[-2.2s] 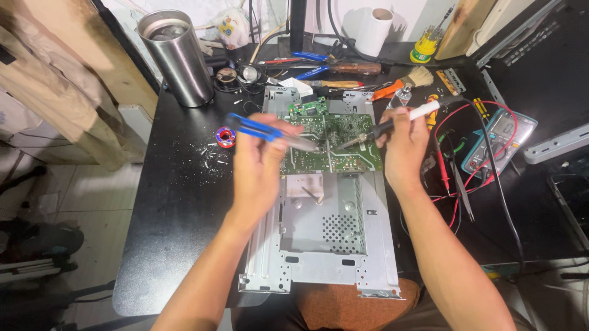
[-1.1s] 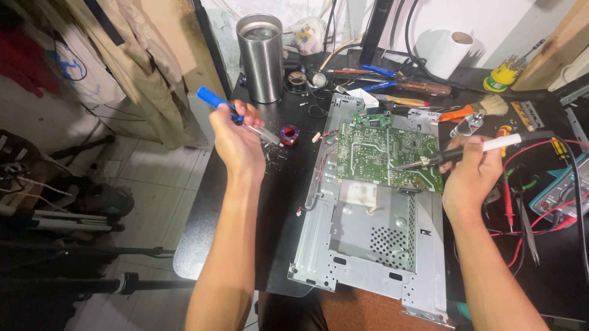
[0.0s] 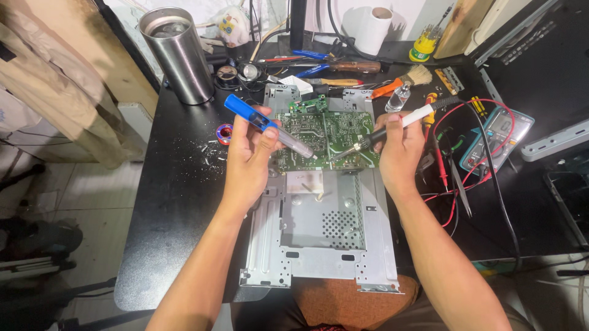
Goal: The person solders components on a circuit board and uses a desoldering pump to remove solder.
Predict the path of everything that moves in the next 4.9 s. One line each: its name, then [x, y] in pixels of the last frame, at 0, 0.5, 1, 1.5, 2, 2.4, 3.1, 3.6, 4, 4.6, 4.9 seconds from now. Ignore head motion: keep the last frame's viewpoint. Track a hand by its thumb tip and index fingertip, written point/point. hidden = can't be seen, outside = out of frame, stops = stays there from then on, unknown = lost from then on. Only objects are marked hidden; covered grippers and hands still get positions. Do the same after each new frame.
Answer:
blue and silver desoldering pump: [271, 127] [273, 131] [271, 129] [277, 132] [284, 138] [295, 149] [301, 155] [301, 155] [302, 155] [305, 158] [292, 149]
left hand: [274, 129]/[268, 110] [277, 134]/[270, 114] [276, 132]/[269, 114] [283, 136]/[276, 119] [293, 144]/[286, 124] [307, 159]/[301, 140] [316, 166]/[310, 148] [316, 167]/[309, 149] [316, 167]/[310, 149] [318, 167]/[311, 151] [308, 159]/[299, 141]

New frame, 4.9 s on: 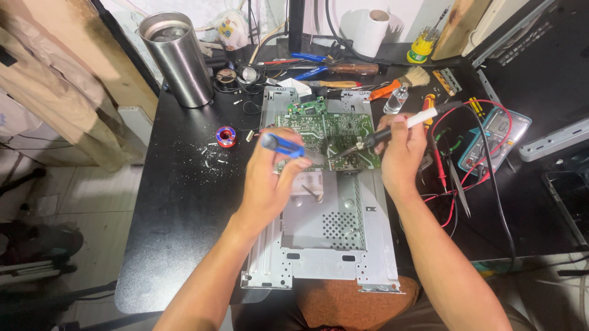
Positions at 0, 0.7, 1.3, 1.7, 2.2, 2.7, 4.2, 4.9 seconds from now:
blue and silver desoldering pump: [293, 150] [165, 125] [151, 127] [153, 120] [247, 123] [273, 134] [296, 154] [253, 128]
white-handled soldering iron: [385, 133] [393, 129] [392, 127] [393, 128] [387, 137] [383, 137] [383, 137] [398, 128]
left hand: [308, 160]/[299, 142] [98, 121]/[155, 113] [137, 117]/[153, 121] [131, 112]/[151, 110] [245, 123]/[246, 104] [280, 139]/[277, 122] [311, 167]/[309, 148] [264, 133]/[257, 112]
right hand: [400, 117]/[394, 122] [405, 114]/[400, 119] [405, 113]/[399, 118] [405, 115]/[399, 120] [400, 119]/[394, 125] [396, 120]/[391, 127] [397, 121]/[390, 126] [417, 117]/[408, 118]

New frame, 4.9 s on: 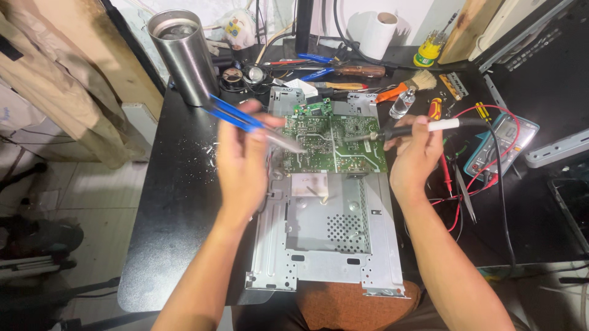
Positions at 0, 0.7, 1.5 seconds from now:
blue and silver desoldering pump: [259, 127] [178, 131] [247, 139]
white-handled soldering iron: [404, 131] [399, 109] [391, 110]
left hand: [270, 132]/[263, 111] [165, 114]/[179, 121] [251, 155]/[236, 135]
right hand: [423, 119]/[414, 121] [398, 119]/[404, 97] [371, 132]/[375, 119]

